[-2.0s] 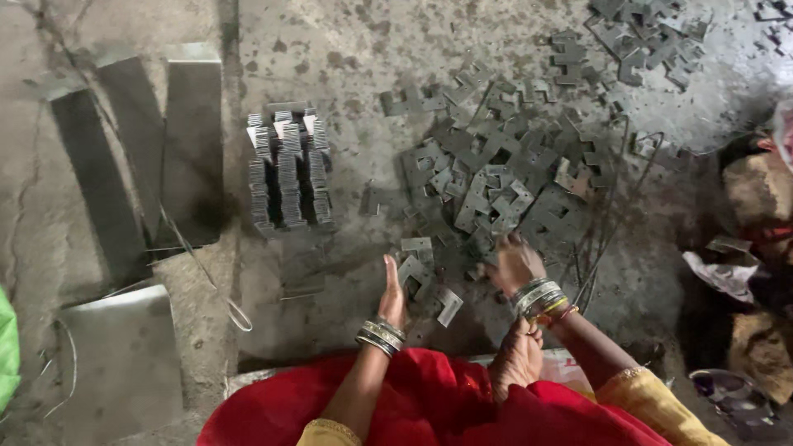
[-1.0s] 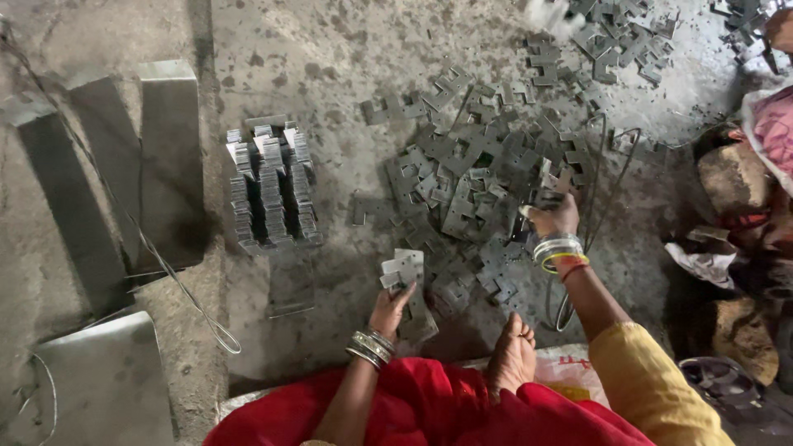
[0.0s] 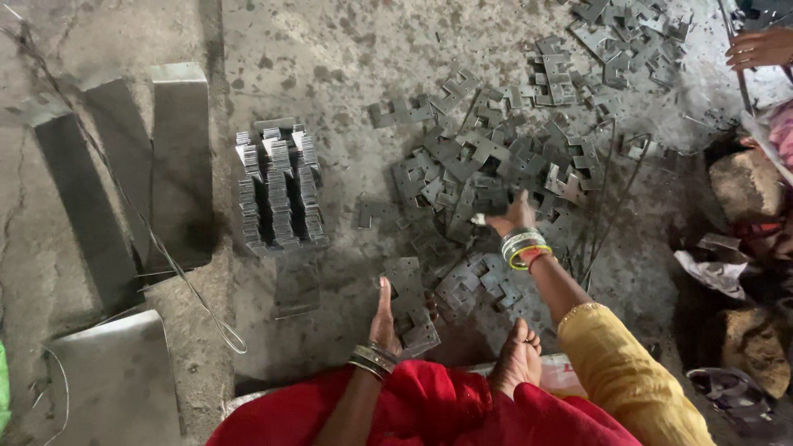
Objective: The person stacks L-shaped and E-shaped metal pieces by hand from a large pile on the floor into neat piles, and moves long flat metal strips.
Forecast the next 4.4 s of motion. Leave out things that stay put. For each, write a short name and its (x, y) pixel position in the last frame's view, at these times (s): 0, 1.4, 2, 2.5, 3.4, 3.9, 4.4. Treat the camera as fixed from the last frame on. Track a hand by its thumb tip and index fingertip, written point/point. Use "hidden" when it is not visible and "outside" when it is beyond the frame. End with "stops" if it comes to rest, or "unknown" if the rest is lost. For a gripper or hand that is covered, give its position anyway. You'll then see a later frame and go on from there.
bunch of E-shaped metal plates: (410, 305) (408, 311) (410, 292) (403, 305) (405, 313) (382, 298) (385, 298)
left hand: (380, 278)/(415, 283) (387, 275)/(415, 279) (387, 277)/(393, 267) (361, 278)/(378, 269) (377, 279)/(399, 279) (364, 281)/(375, 273) (365, 286)/(367, 287)
right hand: (482, 219)/(516, 193) (489, 221)/(477, 211) (494, 278)/(492, 259) (483, 270)/(462, 248) (431, 253)/(446, 232) (441, 261)/(451, 240) (389, 210)/(412, 187)

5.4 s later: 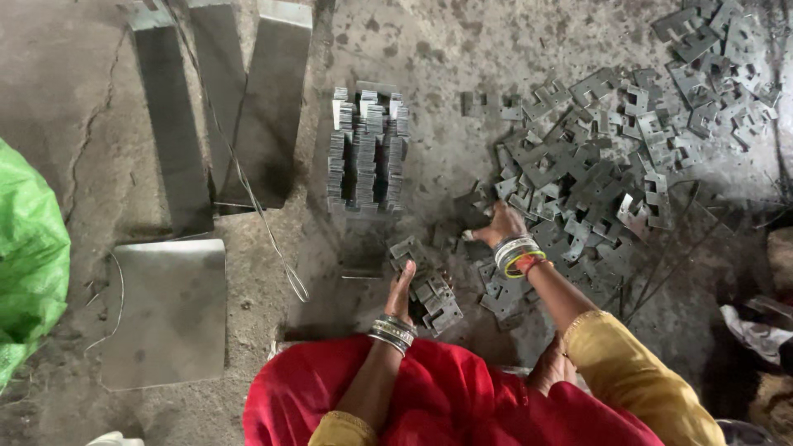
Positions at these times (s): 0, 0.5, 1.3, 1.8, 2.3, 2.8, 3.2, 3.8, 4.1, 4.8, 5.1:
bunch of E-shaped metal plates: (426, 285) (429, 277) (442, 271) (454, 274) (456, 268) (423, 249) (382, 222) stops
bunch of E-shaped metal plates: hidden hidden hidden hidden hidden hidden hidden hidden (505, 269) (464, 269) (445, 279)
left hand: (409, 263)/(417, 259) (408, 258)/(409, 260) (451, 284)/(440, 274) (465, 290)/(432, 262) (457, 282)/(438, 241) (395, 270)/(399, 227) (365, 238)/(345, 179) (505, 296)/(507, 281) (499, 281)/(495, 255) (473, 276)/(461, 267) (435, 267)/(431, 265)
right hand: (471, 233)/(492, 206) (475, 245)/(470, 215) (484, 280)/(499, 233) (473, 288)/(473, 266) (471, 285)/(474, 243) (448, 268)/(440, 237) (442, 240)/(449, 202) (553, 277)/(559, 269) (536, 277)/(551, 264) (534, 292)/(536, 280) (519, 307)/(522, 275)

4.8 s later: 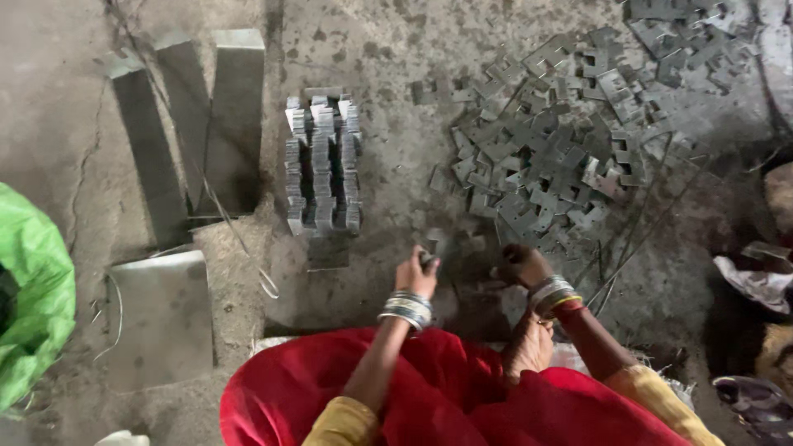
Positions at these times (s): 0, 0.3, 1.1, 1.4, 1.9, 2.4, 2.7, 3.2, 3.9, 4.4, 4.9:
bunch of E-shaped metal plates: (429, 254) (409, 265) (415, 269) (412, 277) (411, 263) (416, 267) (417, 271) (419, 273) (411, 278) (423, 271) (427, 266)
shiny rust-stained E-shaped metal plate: (602, 178) (602, 178) (602, 178) (602, 178) (602, 178) (602, 178) (602, 178) (602, 178) (611, 162) (553, 189) hidden
left hand: (437, 260)/(426, 252) (393, 254)/(399, 254) (419, 274)/(417, 266) (412, 260)/(416, 262) (415, 267)/(414, 258) (418, 263)/(418, 259) (418, 262)/(421, 259) (411, 255)/(420, 260) (413, 267)/(413, 265) (424, 258)/(425, 251) (420, 251)/(420, 247)
right hand: (500, 268)/(504, 257) (476, 282)/(474, 251) (459, 274)/(469, 264) (457, 266)/(462, 258) (480, 281)/(495, 261) (480, 274)/(486, 257) (481, 268)/(486, 251) (482, 266)/(476, 246) (608, 191)/(620, 172) (545, 206)/(549, 216) (495, 218)/(497, 201)

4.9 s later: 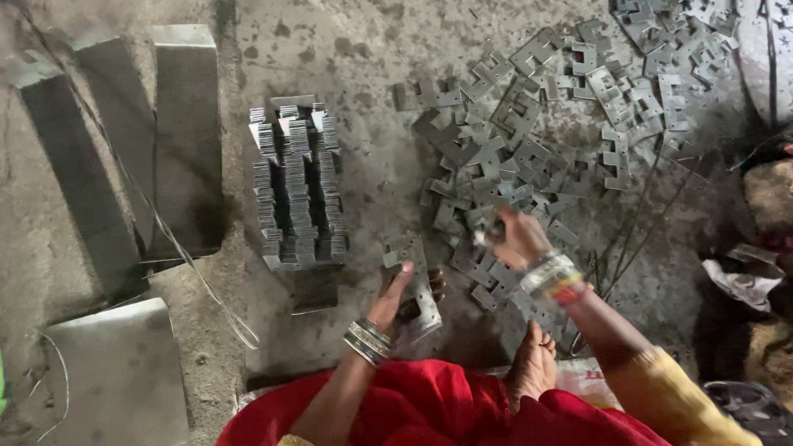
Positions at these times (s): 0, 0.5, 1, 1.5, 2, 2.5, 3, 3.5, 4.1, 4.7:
bunch of E-shaped metal plates: (413, 287) (407, 283) (425, 280) (412, 272) (408, 274) (417, 275) (415, 280) (417, 272) stops
left hand: (405, 272)/(402, 265) (395, 253)/(416, 266) (420, 287)/(428, 275) (396, 257)/(402, 242) (399, 256)/(402, 256) (399, 257)/(407, 259) (392, 257)/(404, 256) (397, 248)/(388, 267) (396, 257)/(409, 253) (385, 247)/(416, 249)
right hand: (486, 236)/(487, 217) (482, 246)/(484, 232) (458, 159)/(467, 125) (464, 233)/(462, 201) (452, 228)/(451, 214) (492, 236)/(510, 211) (465, 238)/(498, 224) (515, 227)/(515, 218) (511, 244)/(524, 232) (519, 226)/(523, 196)

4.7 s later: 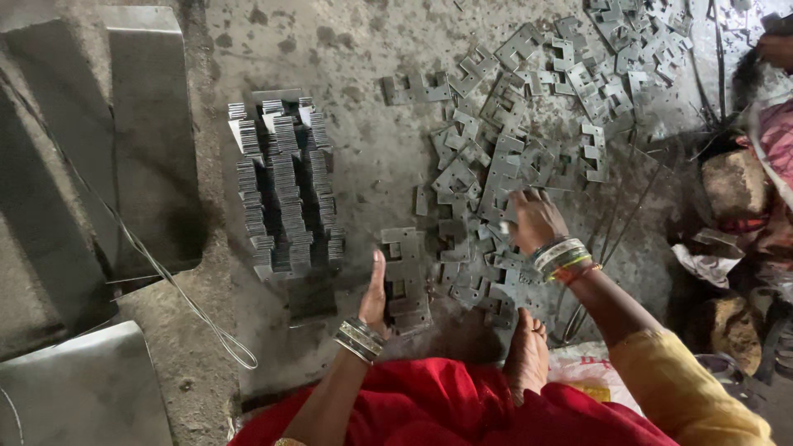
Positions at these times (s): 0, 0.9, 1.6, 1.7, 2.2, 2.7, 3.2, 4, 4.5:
left hand: (371, 257)/(401, 255) (392, 265)/(413, 272) (378, 258)/(407, 260) (377, 263)/(399, 263) (384, 252)/(416, 262) (363, 254)/(416, 260) (405, 263)/(413, 266) (393, 259)/(416, 264) (385, 266)/(398, 263)
right hand: (508, 225)/(511, 195) (451, 227)/(481, 193) (454, 242)/(458, 219) (466, 246)/(480, 223) (461, 262)/(477, 230) (494, 280)/(524, 263) (505, 275)/(504, 258) (479, 281)/(473, 267) (515, 230)/(515, 205)

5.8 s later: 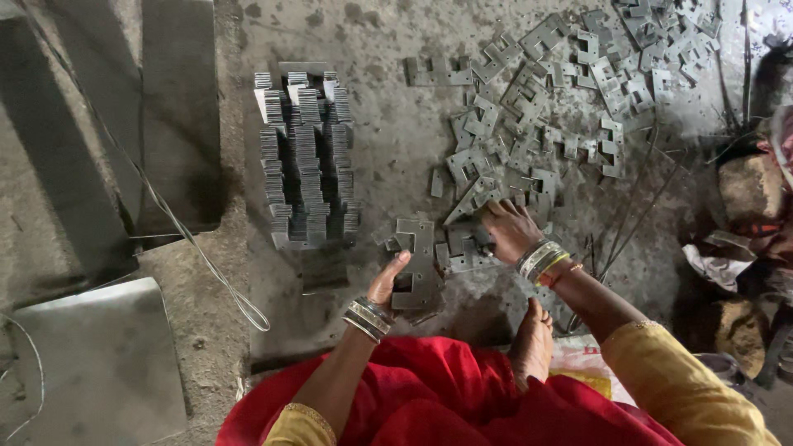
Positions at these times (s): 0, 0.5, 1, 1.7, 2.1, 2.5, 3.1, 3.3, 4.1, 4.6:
bunch of E-shaped metal plates: (416, 265) (420, 270) (417, 269) (417, 267) (417, 274) (416, 274) (419, 275) (429, 269) (417, 270) (410, 282)
left hand: (404, 254)/(421, 258) (399, 247)/(422, 260) (400, 249)/(429, 259) (397, 252)/(427, 260) (393, 253)/(426, 262) (402, 258)/(423, 264) (400, 260)/(414, 259) (402, 266)/(418, 269) (393, 265)/(409, 262) (392, 266)/(412, 266)
right hand: (493, 238)/(478, 217) (500, 239)/(493, 214) (523, 230)/(510, 221) (484, 250)/(482, 237) (493, 231)/(502, 200) (499, 224)/(513, 207) (471, 230)/(461, 213) (485, 212)/(458, 200) (459, 256)/(460, 238) (456, 284)/(456, 256)

